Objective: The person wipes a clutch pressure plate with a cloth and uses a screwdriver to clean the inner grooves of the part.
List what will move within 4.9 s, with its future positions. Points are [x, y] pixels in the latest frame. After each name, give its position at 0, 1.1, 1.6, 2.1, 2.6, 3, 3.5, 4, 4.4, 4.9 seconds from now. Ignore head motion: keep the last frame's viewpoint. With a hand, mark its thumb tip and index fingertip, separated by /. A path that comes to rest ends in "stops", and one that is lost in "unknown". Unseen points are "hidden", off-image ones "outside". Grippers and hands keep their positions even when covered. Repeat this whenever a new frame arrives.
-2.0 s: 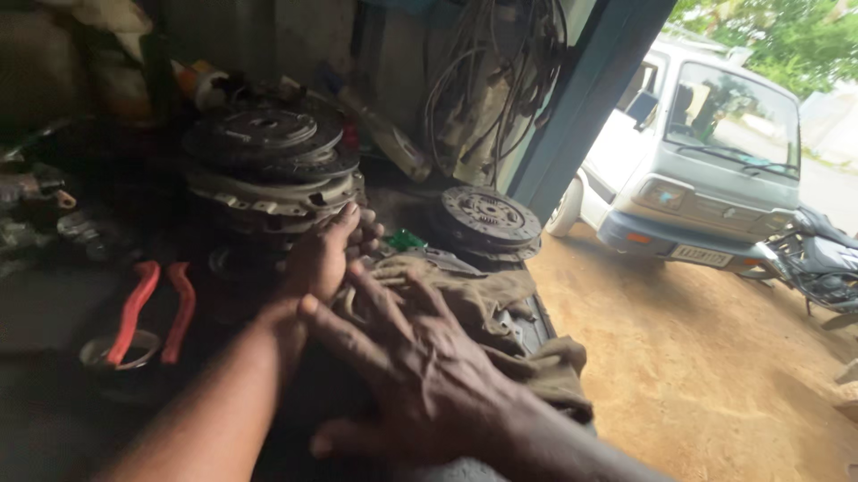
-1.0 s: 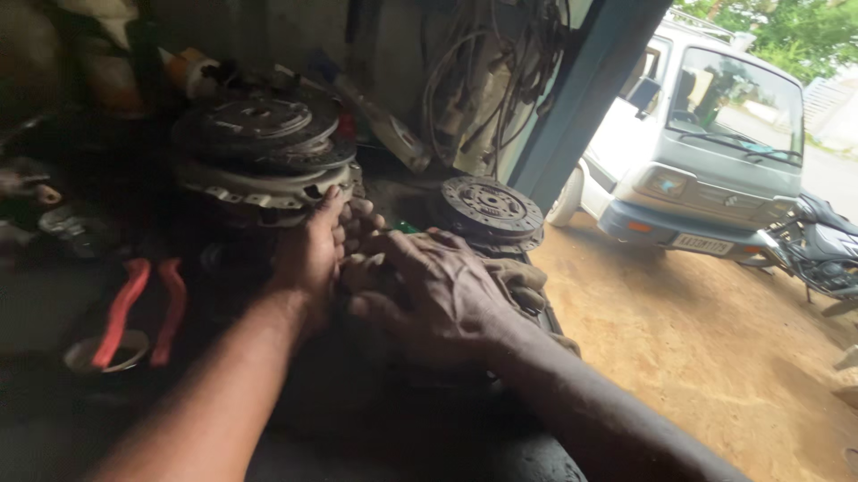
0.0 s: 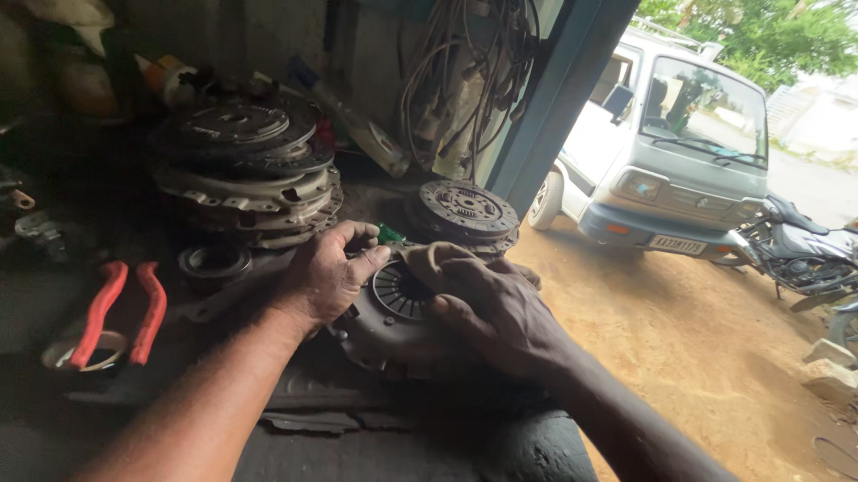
olive-brown cloth rag: [456, 265] [524, 323] [480, 342] [489, 326] [497, 334] [493, 339] [514, 355] [487, 288] [494, 303] [542, 298]
left hand: [387, 252]/[379, 240] [386, 249]/[373, 234] [385, 255]/[371, 239] [382, 252]/[371, 235] [387, 250]/[376, 235] [387, 254]/[373, 237] [395, 267]/[370, 241] [397, 270]/[351, 235] [367, 234]/[360, 232] [393, 258]/[364, 240]
right hand: [438, 307]/[429, 265] [529, 342]/[517, 332] [430, 404]/[406, 380] [465, 393]/[447, 381] [446, 388]/[446, 381] [446, 400]/[433, 384] [546, 326]/[555, 306] [446, 266]/[462, 271] [474, 254]/[473, 297] [591, 261]/[558, 270]

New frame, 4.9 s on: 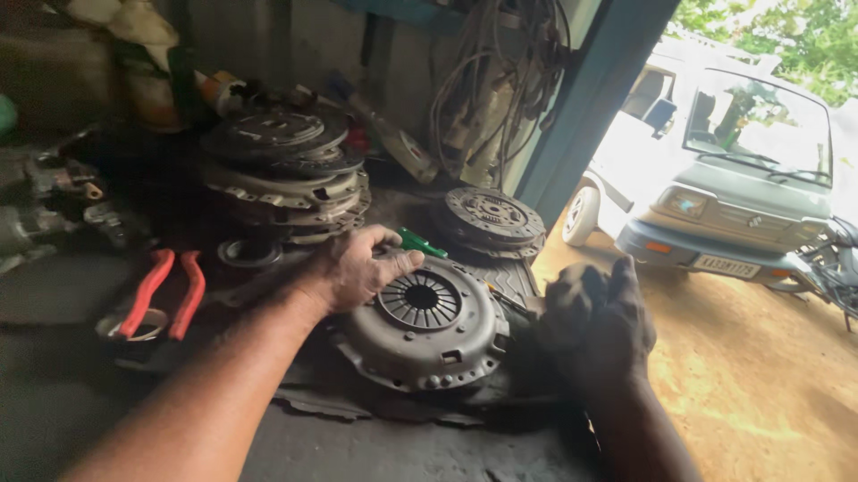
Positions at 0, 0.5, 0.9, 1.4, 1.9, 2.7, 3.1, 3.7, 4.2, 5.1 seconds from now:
olive-brown cloth rag: [570, 308] [581, 322] [528, 338] [571, 367] [599, 363] [551, 374] [563, 318] [541, 355] [568, 332] [558, 326]
left hand: [420, 259]/[394, 241] [416, 278]/[393, 249] [412, 275]/[393, 246] [416, 278]/[395, 249] [421, 278]/[400, 249] [411, 276]/[391, 247] [411, 275]/[393, 250] [417, 281]/[400, 254] [410, 277]/[395, 258] [414, 272]/[397, 250]
right hand: [624, 273]/[588, 280] [610, 316]/[584, 304] [511, 375]/[474, 343] [596, 384]/[577, 357] [639, 359]/[641, 304] [480, 442]/[465, 347] [532, 333]/[533, 293] outside/[467, 346] [454, 380]/[487, 274] [436, 361]/[466, 256]

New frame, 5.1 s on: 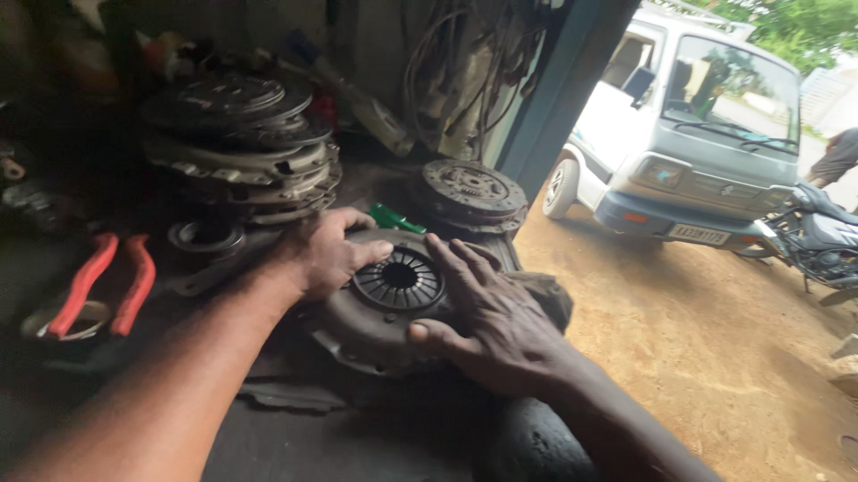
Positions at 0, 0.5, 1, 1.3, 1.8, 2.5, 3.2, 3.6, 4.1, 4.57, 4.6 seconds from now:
olive-brown cloth rag: [534, 295] [535, 298] [534, 308] [518, 276] [503, 269] [526, 288] [521, 284] [505, 275] [490, 288] [485, 286] [483, 285]
grey clutch pressure plate: [393, 297] [398, 297] [397, 299] [399, 303] [367, 290] [367, 288] [367, 295] [363, 306] [380, 291] [373, 295] [372, 296]
left hand: [386, 249]/[368, 227] [392, 251]/[374, 228] [390, 253]/[374, 232] [392, 253]/[376, 232] [362, 241]/[348, 225] [352, 252]/[321, 226] [366, 239]/[364, 226] [359, 243]/[364, 229] [369, 232]/[378, 225] stops
right hand: [409, 338]/[437, 228] [411, 348]/[436, 242] [410, 405]/[435, 281] [396, 291]/[415, 223] [395, 313]/[425, 230] [442, 300]/[471, 240] [428, 342]/[445, 247] [365, 277]/[385, 204] [396, 392]/[418, 260] [429, 306]/[422, 276] [430, 304]/[422, 280]

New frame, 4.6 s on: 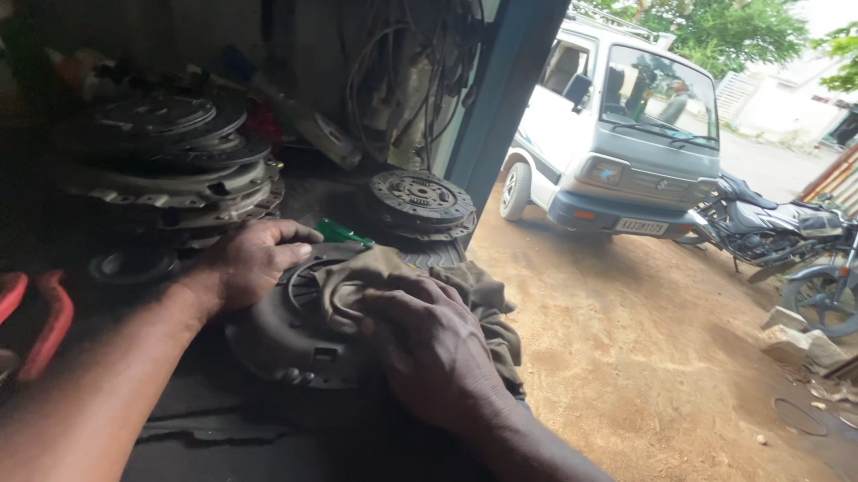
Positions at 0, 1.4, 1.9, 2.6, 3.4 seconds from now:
olive-brown cloth rag: [424, 301] [426, 247] [422, 258] [401, 244] [380, 235]
grey clutch pressure plate: [319, 315] [336, 316] [330, 313] [335, 313] [337, 314]
right hand: [368, 325]/[360, 301] [422, 241]/[413, 227] [373, 256]/[382, 248] [410, 248]/[413, 250] [345, 216]/[375, 162]

